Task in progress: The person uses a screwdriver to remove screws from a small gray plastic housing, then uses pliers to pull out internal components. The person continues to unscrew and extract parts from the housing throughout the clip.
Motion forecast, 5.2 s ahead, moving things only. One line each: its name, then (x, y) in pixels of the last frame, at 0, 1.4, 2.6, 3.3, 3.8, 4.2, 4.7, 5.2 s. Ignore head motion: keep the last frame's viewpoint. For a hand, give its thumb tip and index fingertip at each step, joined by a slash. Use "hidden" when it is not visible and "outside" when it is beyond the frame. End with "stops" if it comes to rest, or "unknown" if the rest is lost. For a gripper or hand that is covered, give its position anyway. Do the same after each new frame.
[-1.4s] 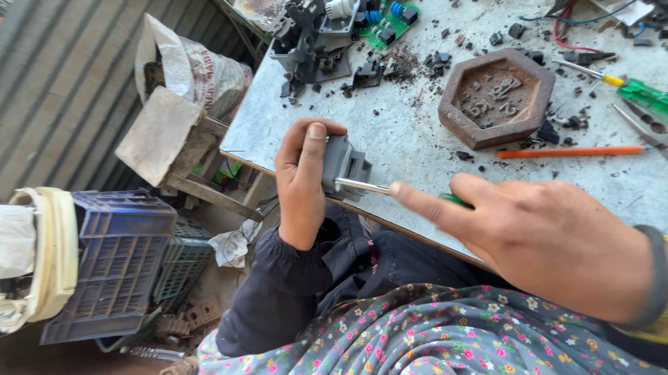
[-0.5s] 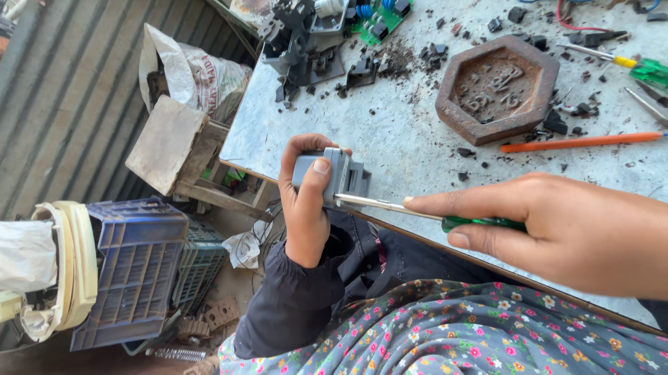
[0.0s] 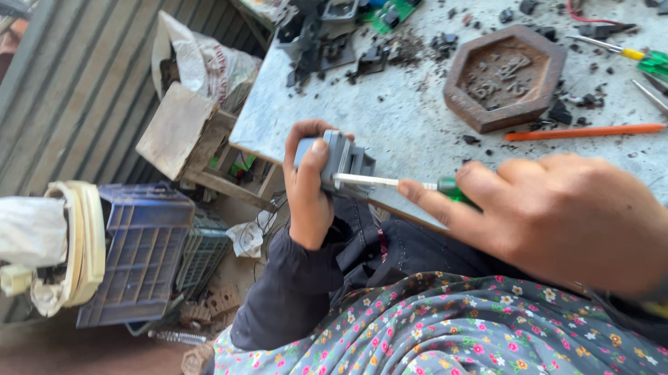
gray plastic housing: (339, 165) (338, 163) (338, 149) (328, 151) (326, 152) (334, 153) (340, 143) (337, 142)
long screwdriver with dark green handle: (436, 186) (445, 208) (422, 186) (446, 184) (437, 190) (443, 185) (454, 164) (453, 162)
left hand: (319, 146)/(326, 131) (324, 147)/(331, 128) (320, 129)/(332, 114) (300, 128)/(318, 112) (304, 131)/(323, 115) (318, 134)/(328, 117) (367, 172)/(326, 125) (340, 161)/(335, 126)
right hand: (486, 218)/(413, 186) (456, 213)/(438, 205) (458, 226)/(422, 177) (454, 213)/(429, 165) (442, 208)/(429, 183) (450, 203)/(431, 157) (472, 183)/(462, 152) (477, 186)/(465, 148)

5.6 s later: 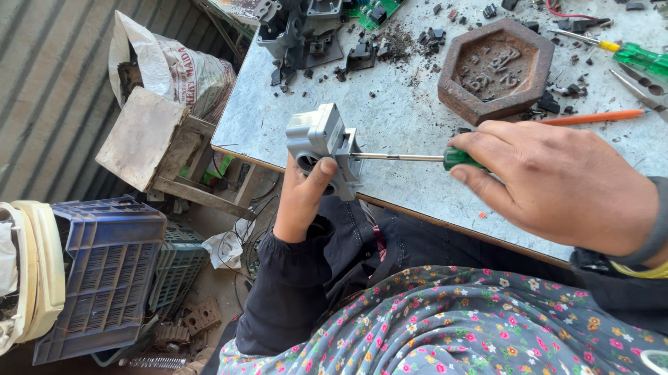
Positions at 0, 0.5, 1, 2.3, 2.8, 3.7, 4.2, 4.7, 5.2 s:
gray plastic housing: (325, 148) (324, 149) (326, 148) (322, 145) (324, 145) (327, 143) (324, 139) (318, 137) (327, 122)
long screwdriver with dark green handle: (443, 158) (443, 159) (440, 140) (435, 189) (433, 184) (432, 182) (431, 184) (415, 187) (415, 193)
left hand: (326, 164)/(320, 131) (326, 162)/(320, 132) (324, 156)/(320, 133) (302, 143)/(318, 126) (310, 145)/(321, 129) (313, 141)/(319, 122) (312, 134)/(321, 120) (306, 128)/(323, 116) (320, 126)/(339, 102)
right hand: (458, 179)/(461, 146) (457, 183)/(459, 146) (485, 158)/(456, 123) (450, 203)/(443, 180) (457, 201)/(445, 162) (449, 199)/(442, 159) (444, 203)/(447, 171) (434, 201)/(414, 170) (429, 206)/(431, 184)

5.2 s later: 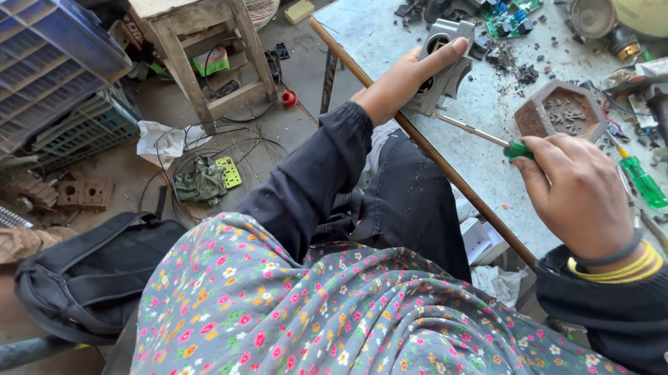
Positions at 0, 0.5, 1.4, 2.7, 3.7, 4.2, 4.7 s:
gray plastic housing: (443, 67) (444, 61) (434, 66) (465, 57) (464, 59) (461, 59) (458, 57)
long screwdriver with dark green handle: (505, 145) (510, 142) (514, 117) (521, 144) (553, 116) (547, 122) (547, 122)
left hand: (454, 57)/(450, 62) (457, 48)/(452, 61) (433, 44)/(440, 57) (479, 46)/(468, 42) (474, 44)/(465, 45) (470, 43)/(463, 44) (458, 35)/(460, 45)
right hand: (512, 158)/(524, 142) (515, 153)/(525, 137) (524, 133)/(526, 106) (532, 154)/(524, 141) (567, 133)/(559, 114) (566, 143)/(561, 115) (552, 144)/(559, 111)

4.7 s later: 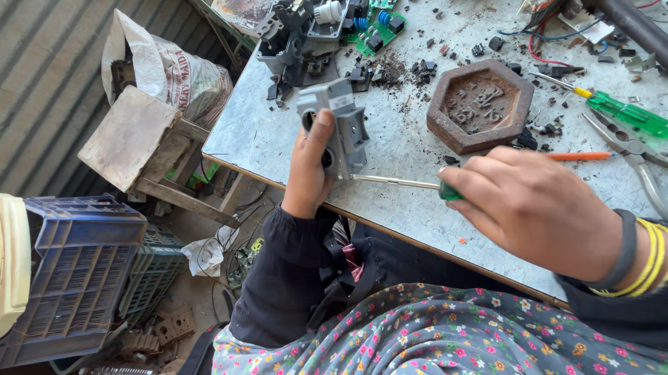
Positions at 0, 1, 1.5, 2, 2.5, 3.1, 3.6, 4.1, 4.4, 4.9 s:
long screwdriver with dark green handle: (438, 187) (438, 179) (450, 174) (447, 175) (433, 174) (432, 173) (447, 166) (444, 158) (441, 163) (441, 155)
left hand: (321, 115)/(337, 110) (326, 115)/(340, 112) (310, 111)/(339, 107) (308, 114)/(344, 114) (313, 111)/(342, 107) (321, 111)/(343, 107) (327, 112)/(346, 102) (324, 110)/(345, 105) (329, 110)/(343, 105) (332, 109)/(345, 106)
right hand: (454, 210)/(445, 172) (465, 199)/(441, 168) (458, 195)/(459, 158) (457, 192)/(455, 170) (472, 192)/(436, 164) (464, 192)/(441, 164) (451, 185)/(464, 161) (465, 163)/(457, 145) (455, 181)/(446, 147) (465, 159)/(447, 124)

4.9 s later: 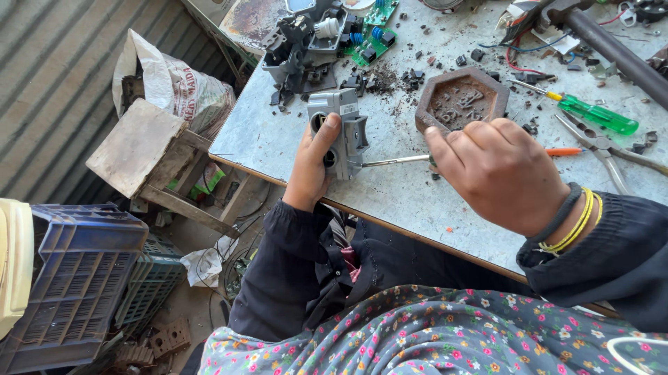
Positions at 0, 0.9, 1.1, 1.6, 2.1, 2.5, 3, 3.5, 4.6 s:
gray plastic housing: (340, 133) (336, 132) (336, 134) (331, 132) (335, 134) (331, 133) (332, 134) (334, 134) (325, 131)
long screwdriver with dark green handle: (429, 157) (430, 156) (428, 168) (423, 162) (426, 171) (425, 154) (427, 166) (424, 156) (415, 166)
left hand: (330, 117)/(342, 116) (323, 115)/(340, 113) (324, 116)/(339, 114) (318, 115)/(335, 111) (323, 117)/(338, 113) (318, 117)/(335, 112) (319, 117)/(334, 113) (319, 117)/(336, 113) (307, 116)/(332, 114)
right hand: (451, 160)/(433, 129) (450, 153)/(453, 146) (436, 185)/(452, 169) (442, 170)/(431, 156) (431, 188)/(438, 167) (443, 158)/(435, 142) (443, 181)/(433, 151) (444, 161)/(431, 142) (446, 170)/(415, 150)

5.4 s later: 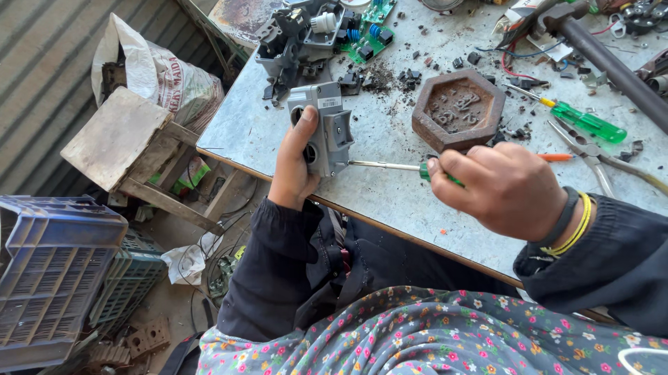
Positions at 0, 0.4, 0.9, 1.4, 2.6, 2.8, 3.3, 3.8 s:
gray plastic housing: (323, 128) (329, 130) (330, 130) (326, 129) (325, 126) (325, 125) (374, 134) (371, 137)
long screwdriver with dark green handle: (421, 168) (423, 175) (428, 170) (429, 160) (427, 165) (424, 153) (426, 164) (419, 179)
left hand: (307, 110)/(329, 108) (316, 115)/(331, 111) (316, 115)/(331, 108) (311, 113)/(330, 108) (308, 109)/(329, 107) (303, 107)/(331, 106) (344, 116)/(383, 112) (334, 117)/(382, 119)
right hand: (446, 182)/(435, 173) (430, 196)/(435, 173) (428, 188)/(432, 162) (437, 178)/(453, 154) (434, 186)/(432, 154) (446, 162)/(431, 147) (412, 180)/(423, 158) (423, 187)/(415, 169)

